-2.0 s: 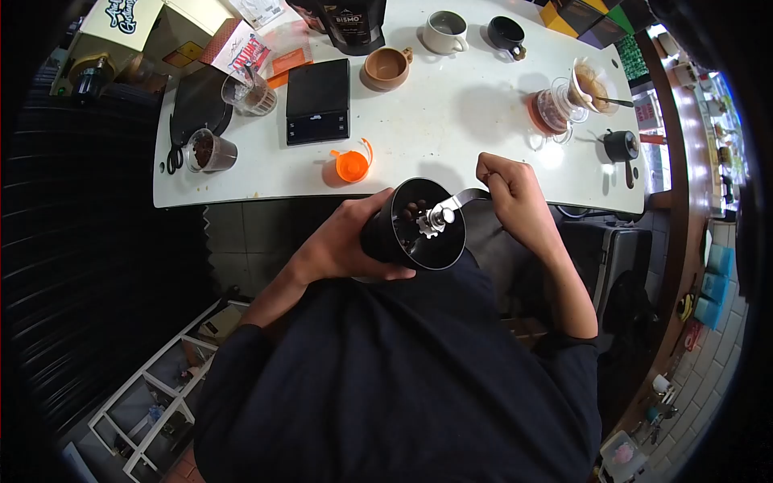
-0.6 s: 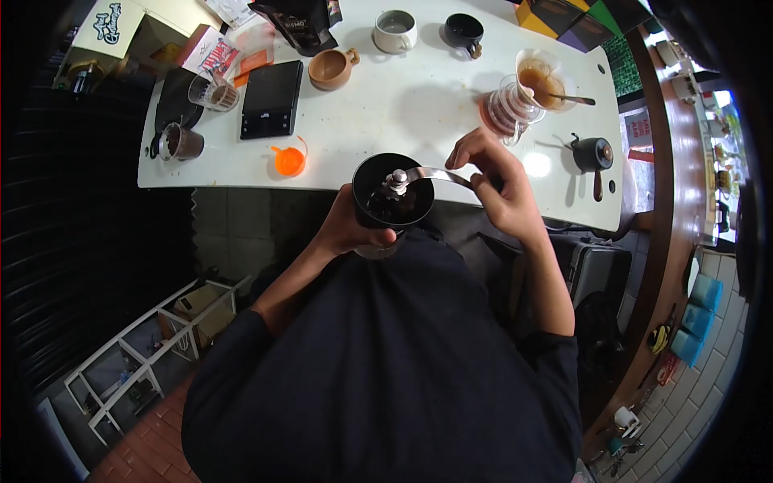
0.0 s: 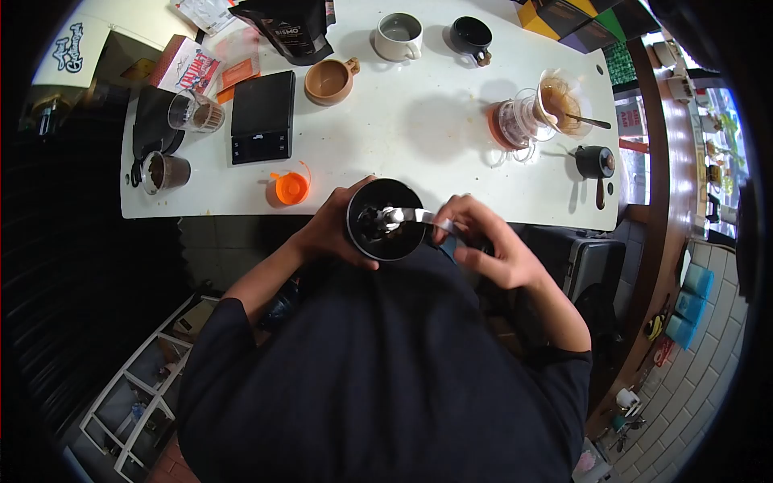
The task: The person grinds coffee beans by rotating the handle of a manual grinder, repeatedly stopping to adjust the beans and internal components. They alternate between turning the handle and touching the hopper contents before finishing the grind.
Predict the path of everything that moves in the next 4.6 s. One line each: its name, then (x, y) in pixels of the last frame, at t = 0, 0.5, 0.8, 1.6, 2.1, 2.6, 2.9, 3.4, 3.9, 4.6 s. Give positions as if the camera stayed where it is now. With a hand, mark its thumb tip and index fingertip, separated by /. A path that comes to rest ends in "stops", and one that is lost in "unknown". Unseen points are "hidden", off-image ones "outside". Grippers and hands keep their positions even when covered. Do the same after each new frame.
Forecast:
black manual coffee grinder: (385, 221) (406, 228) (399, 233) (354, 249) (375, 214) (408, 192) (431, 201) (396, 234) (423, 229) (414, 226)
left hand: (379, 272)/(391, 193) (381, 287)/(422, 200) (383, 299)/(408, 205) (361, 258)/(362, 224) (395, 269)/(383, 184) (412, 233)/(401, 173) (416, 267)/(418, 196) (399, 292)/(402, 207) (413, 280)/(422, 208) (409, 271)/(418, 209)
right hand: (462, 257)/(437, 223) (481, 317)/(456, 279) (448, 355)/(441, 332) (411, 345)/(418, 331) (415, 315)/(424, 309) (343, 305)/(351, 291) (294, 261)/(280, 234) (449, 144)/(420, 130) (501, 178)/(478, 167) (437, 277)/(438, 178)

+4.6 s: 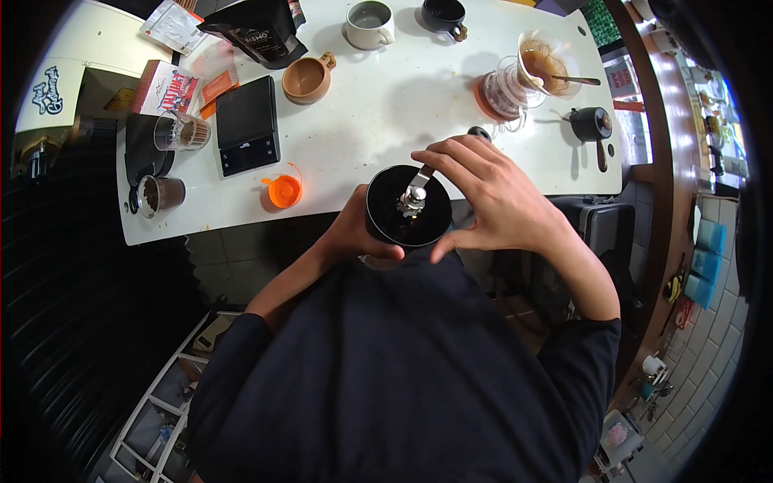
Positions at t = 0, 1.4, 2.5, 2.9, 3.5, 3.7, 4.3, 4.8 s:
black manual coffee grinder: (406, 210) (389, 220) (376, 206) (367, 193) (412, 189) (418, 231) (373, 192) (423, 195)
left hand: (406, 257)/(410, 193) (396, 275)/(393, 193) (400, 251)/(382, 189) (367, 235)/(374, 162) (425, 228)/(405, 192) (421, 283)/(419, 197) (373, 241)/(385, 181) (423, 211)/(430, 190)
right hand: (437, 260)/(422, 156) (438, 248)/(434, 130) (434, 219)/(472, 191) (448, 235)/(442, 190) (332, 304)/(308, 286) (311, 160)/(295, 163) (468, 215)/(439, 204) (333, 331)/(308, 313)

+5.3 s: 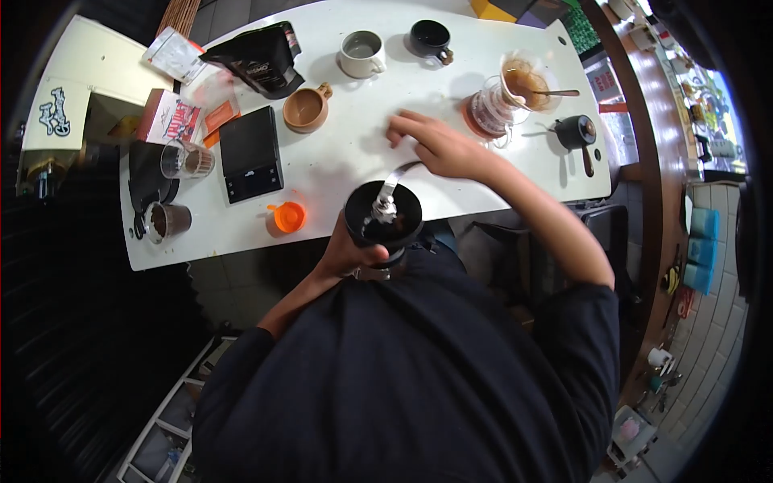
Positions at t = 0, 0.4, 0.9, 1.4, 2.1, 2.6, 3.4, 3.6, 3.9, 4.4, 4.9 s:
black manual coffee grinder: (383, 222) (404, 210) (404, 239) (375, 222) (376, 212) (410, 251) (385, 197) (409, 207) (362, 221) (397, 208) (401, 235)
left hand: (389, 255)/(393, 204) (415, 241)/(403, 210) (410, 291)/(407, 224) (372, 271)/(377, 206) (371, 237)/(386, 191) (404, 275)/(396, 235) (378, 244)/(379, 194) (416, 275)/(399, 218) (369, 257)/(366, 202) (410, 245)/(394, 197) (404, 287)/(399, 211)
right hand: (427, 149)/(398, 141) (393, 315)/(385, 310) (358, 147)/(319, 140) (409, 127)/(390, 125) (457, 197)/(438, 172) (307, 233)/(266, 233) (404, 306)/(399, 301) (326, 338)/(295, 325) (411, 152)/(389, 151) (392, 323)/(393, 328) (340, 139)/(299, 143)

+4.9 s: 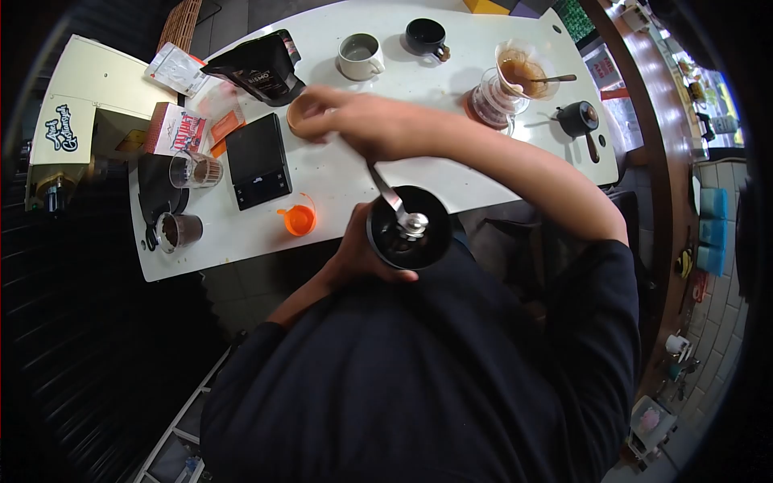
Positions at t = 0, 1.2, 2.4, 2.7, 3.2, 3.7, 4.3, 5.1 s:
black manual coffee grinder: (408, 228) (403, 217) (332, 290) (361, 323) (349, 328) (305, 341) (317, 340) (301, 344)
left hand: (414, 280)/(405, 206) (415, 263)/(408, 200) (351, 320)/(310, 263) (388, 357)/(332, 303) (377, 360)/(336, 310) (330, 384)/(299, 307) (341, 370)/(317, 283) (316, 373)/(302, 286)
right hand: (342, 138)/(302, 143) (386, 127)/(360, 123) (315, 163)/(301, 146) (324, 170)/(321, 165) (340, 309)/(328, 315) (262, 321)/(239, 305) (240, 264)/(229, 265) (224, 319)/(220, 270)

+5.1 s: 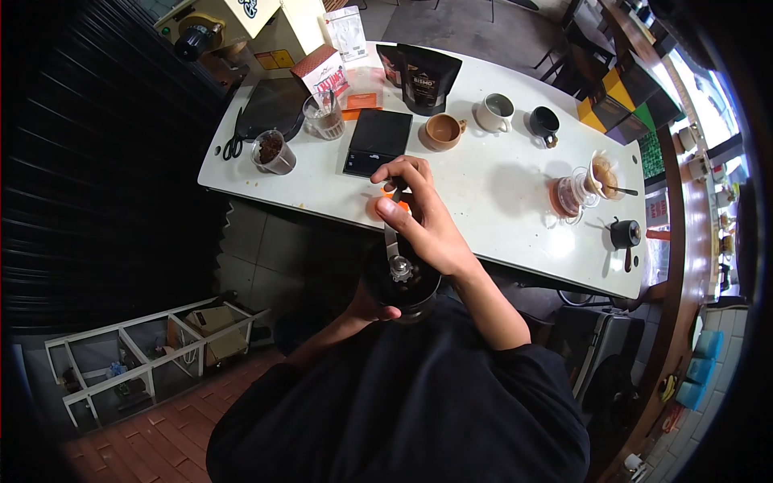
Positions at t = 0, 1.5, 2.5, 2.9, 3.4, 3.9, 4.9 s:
black manual coffee grinder: (402, 278) (399, 280) (441, 316) (390, 272) (394, 269) (398, 266) (410, 256)
left hand: (396, 313)/(409, 241) (399, 327)/(407, 258) (426, 333)/(436, 276) (384, 300)/(397, 253) (419, 322)/(415, 280) (389, 294)/(400, 256) (398, 280)/(409, 242)
right hand: (372, 210)/(379, 178) (478, 180)/(455, 191) (338, 294)/(327, 274) (458, 235)/(461, 235) (314, 298)/(312, 283) (464, 242)/(466, 235) (473, 220)/(477, 222)

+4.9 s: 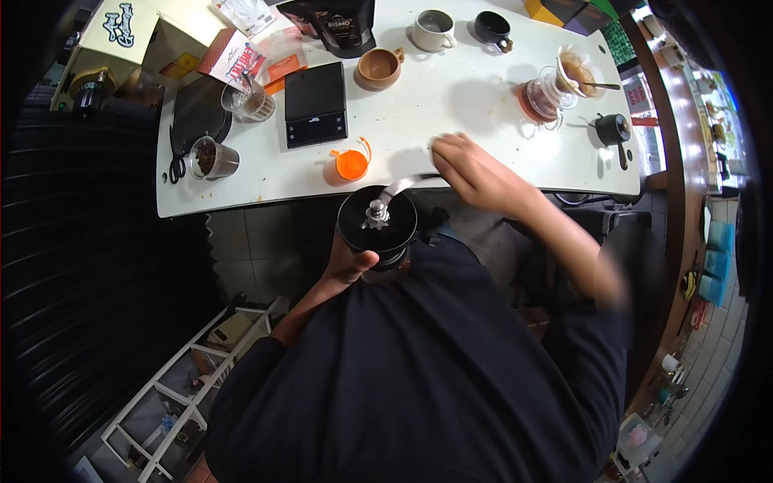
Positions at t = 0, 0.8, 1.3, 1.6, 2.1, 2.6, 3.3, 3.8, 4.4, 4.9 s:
black manual coffee grinder: (378, 225) (415, 173) (397, 209) (404, 192) (379, 179) (376, 180) (393, 190) (434, 204) (425, 233) (460, 244)
left hand: (372, 258)/(376, 203) (426, 273)/(412, 205) (391, 249)/(401, 185) (405, 229)/(405, 181) (376, 210)/(374, 148) (375, 211)/(364, 153) (380, 235)/(379, 173) (434, 262)/(419, 190) (434, 281)/(427, 200) (449, 216)/(451, 176)
right hand: (436, 164)/(443, 163) (317, 279)/(309, 252) (465, 165)/(473, 163) (454, 282)/(461, 270) (504, 106)/(505, 147) (511, 111)/(520, 147) (453, 285)/(455, 264) (371, 335)/(353, 318) (444, 132)/(429, 125) (491, 105)/(463, 91)

